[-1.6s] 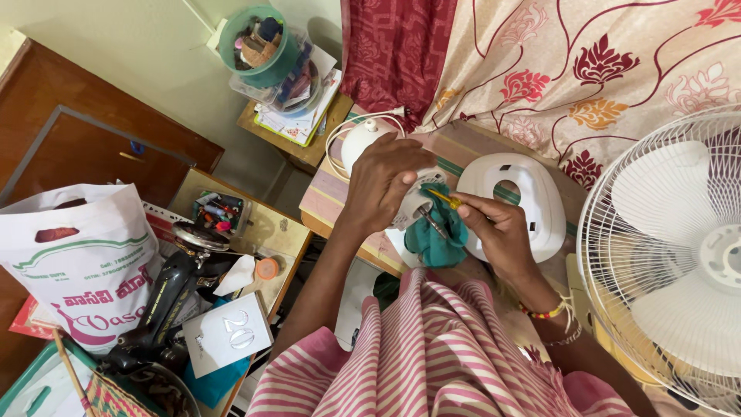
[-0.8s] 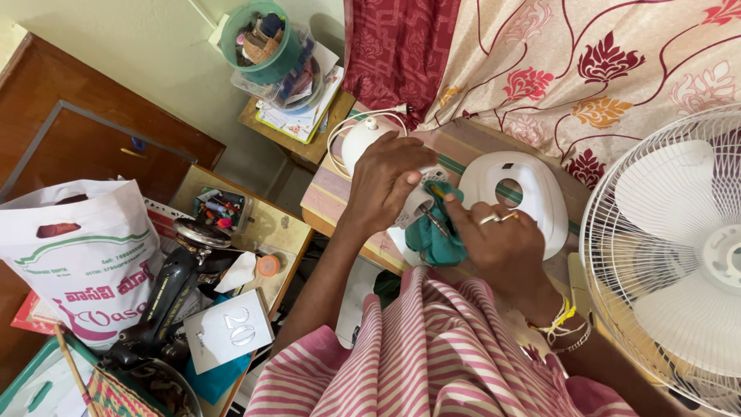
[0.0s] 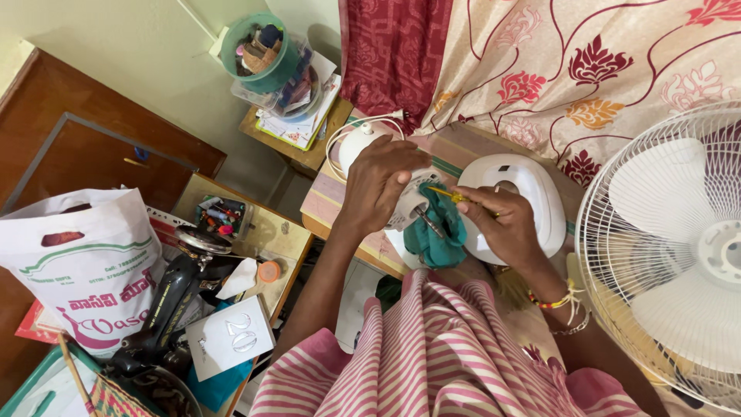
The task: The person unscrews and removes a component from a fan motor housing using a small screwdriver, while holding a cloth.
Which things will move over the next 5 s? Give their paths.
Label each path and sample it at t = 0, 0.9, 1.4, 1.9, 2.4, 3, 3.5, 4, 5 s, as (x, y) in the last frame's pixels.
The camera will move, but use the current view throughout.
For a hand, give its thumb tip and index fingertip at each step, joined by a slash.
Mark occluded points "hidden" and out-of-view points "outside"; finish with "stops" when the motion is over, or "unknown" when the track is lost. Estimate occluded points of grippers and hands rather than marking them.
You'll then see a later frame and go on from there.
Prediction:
small yellow screwdriver: (455, 198) (454, 207) (450, 200) (441, 214) (462, 207) (457, 202) (457, 205) (460, 213) (463, 211)
teal cloth: (437, 235) (435, 234) (435, 235) (431, 234) (441, 235) (440, 235) (439, 235) (445, 226) (445, 220)
white fan motor housing: (395, 180) (395, 179) (392, 178) (395, 178) (397, 178) (395, 177) (393, 177) (389, 159) (395, 161)
left hand: (409, 168)/(426, 162) (408, 171)/(426, 162) (411, 172)/(425, 164) (408, 169)/(424, 161) (406, 170)/(427, 162) (409, 174)/(427, 165) (427, 194)/(426, 165) (432, 198)/(423, 187) (422, 208)/(414, 195)
right hand: (461, 207)/(455, 189) (455, 217)/(458, 198) (448, 204)/(448, 189) (451, 232)/(454, 214) (463, 214)/(464, 198) (457, 209)/(453, 197) (459, 209)/(452, 197) (461, 221)/(460, 203) (461, 215)/(463, 198)

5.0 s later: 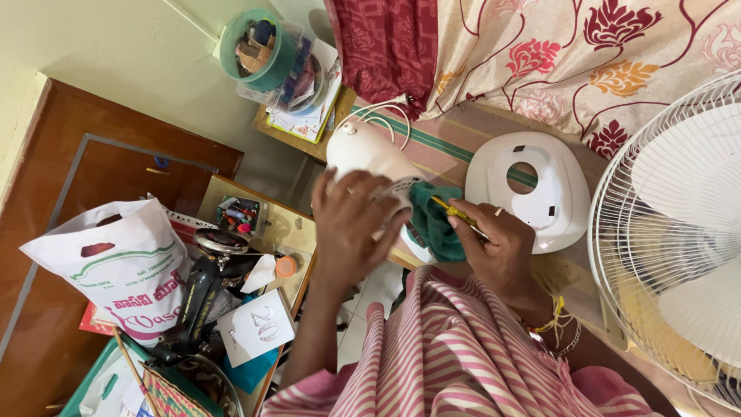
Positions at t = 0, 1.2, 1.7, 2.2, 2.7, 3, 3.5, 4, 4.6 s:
small yellow screwdriver: (455, 213) (449, 210) (422, 204) (445, 210) (451, 216) (430, 206) (444, 206) (442, 218) (454, 211)
teal cloth: (437, 224) (435, 237) (426, 238) (431, 237) (431, 236) (426, 237) (436, 237) (427, 234) (437, 229)
white fan motor housing: (374, 169) (373, 186) stops
left hand: (407, 216)/(397, 203) (384, 196)/(410, 163) (388, 197)/(408, 161) (388, 194)/(409, 161) (387, 194)/(410, 161) (392, 197)/(411, 160) (390, 193)/(412, 161) (393, 193)/(412, 161) (387, 195)/(410, 161)
right hand: (454, 218)/(455, 199) (453, 219)/(453, 201) (426, 253)/(431, 206) (446, 218)/(446, 198) (450, 224)/(452, 203) (437, 227)/(438, 207) (443, 209)/(438, 193) (440, 227)/(443, 205) (461, 219)/(455, 205)

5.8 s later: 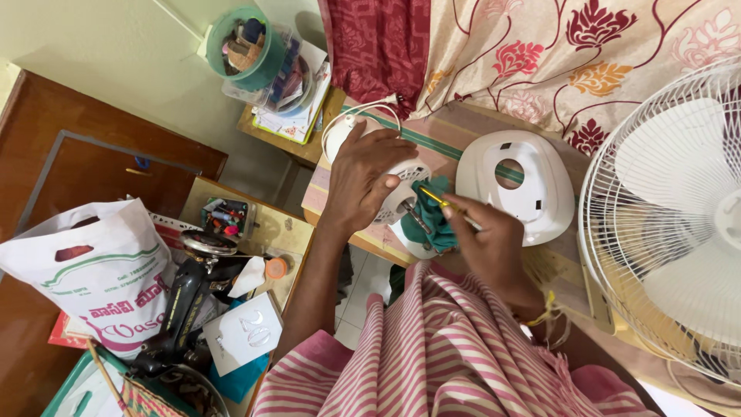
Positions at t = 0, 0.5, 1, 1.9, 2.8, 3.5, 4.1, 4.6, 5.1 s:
small yellow screwdriver: (443, 204) (455, 205) (429, 197) (453, 206) (441, 197) (449, 209) (441, 210) (448, 207) (451, 209)

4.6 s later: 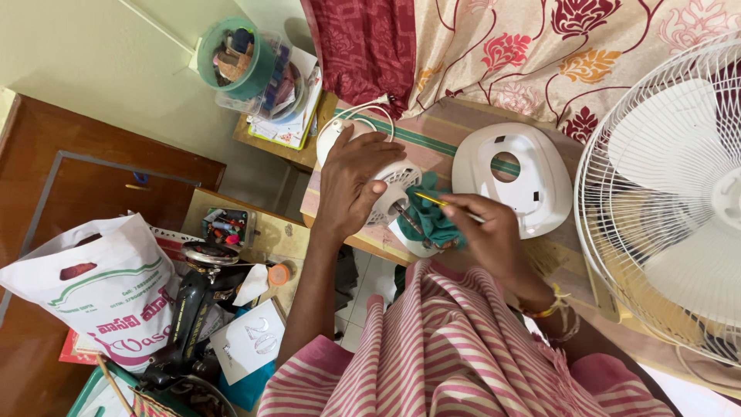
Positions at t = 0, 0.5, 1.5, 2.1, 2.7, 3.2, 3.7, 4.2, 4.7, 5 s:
small yellow screwdriver: (443, 204) (447, 205) (447, 202) (422, 204) (421, 203) (443, 209) (426, 198) (442, 205) (449, 210) (441, 213)
teal cloth: (428, 218) (427, 215) (432, 217) (430, 203) (427, 205) (427, 213) stops
right hand: (448, 209)/(439, 197) (448, 212)/(448, 194) (452, 206)/(442, 198) (442, 231)/(429, 204) (433, 226)/(430, 206) (443, 214)/(440, 197) (444, 220)/(434, 203) (442, 210)/(440, 193) (454, 213)/(446, 204) (441, 221)/(440, 204)

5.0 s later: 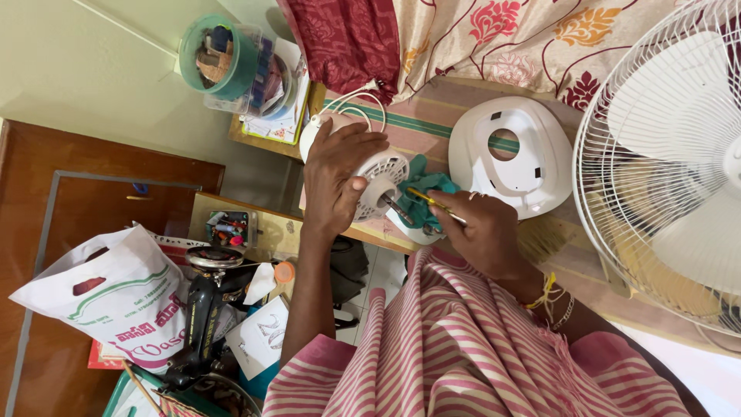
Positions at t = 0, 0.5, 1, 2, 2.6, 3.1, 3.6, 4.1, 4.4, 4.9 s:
small yellow screwdriver: (434, 203) (426, 199) (442, 201) (421, 194) (444, 195) (420, 181) (443, 188) (434, 203) (438, 205) (422, 205)
teal cloth: (424, 200) (420, 202) (425, 202) (422, 199) (423, 201) (418, 200) (424, 201) (427, 198) (429, 192) (412, 215)
right hand: (435, 211)/(432, 193) (430, 210)/(427, 191) (447, 205)/(440, 192) (428, 221)/(430, 198) (444, 201)/(442, 183) (431, 201)/(430, 183) (447, 194)/(442, 177) (436, 212)/(434, 195) (439, 210)/(434, 194) (434, 221)/(431, 203)

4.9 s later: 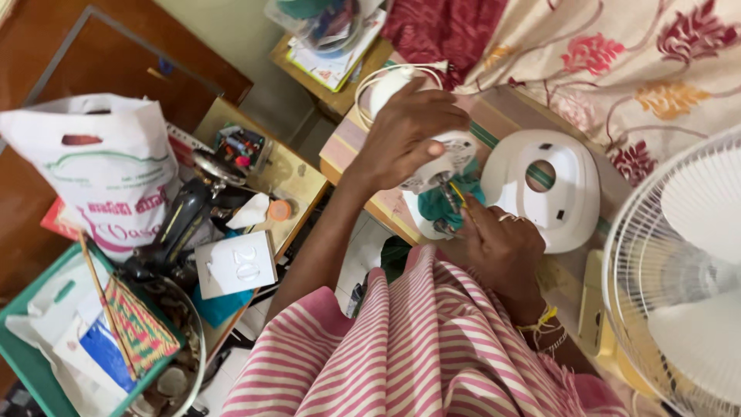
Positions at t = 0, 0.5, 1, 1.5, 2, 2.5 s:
small yellow screwdriver: (460, 197) (464, 206) (494, 208) (489, 207) (476, 205) (490, 200)
teal cloth: (446, 203) (444, 210) (473, 209) (468, 205) (460, 207) (462, 206)
white fan motor housing: (426, 137) (421, 144) (440, 146) (445, 137) (437, 138) (430, 138)
left hand: (445, 146)/(464, 126) (443, 143)/(465, 130) (452, 144)/(464, 126) (423, 143)/(461, 119) (419, 146)/(457, 120) (416, 141)/(451, 117)
right hand: (465, 216)/(469, 198) (466, 215)/(468, 196) (500, 213)/(495, 199) (491, 214)/(487, 199) (477, 211)/(479, 195) (500, 205)/(489, 195)

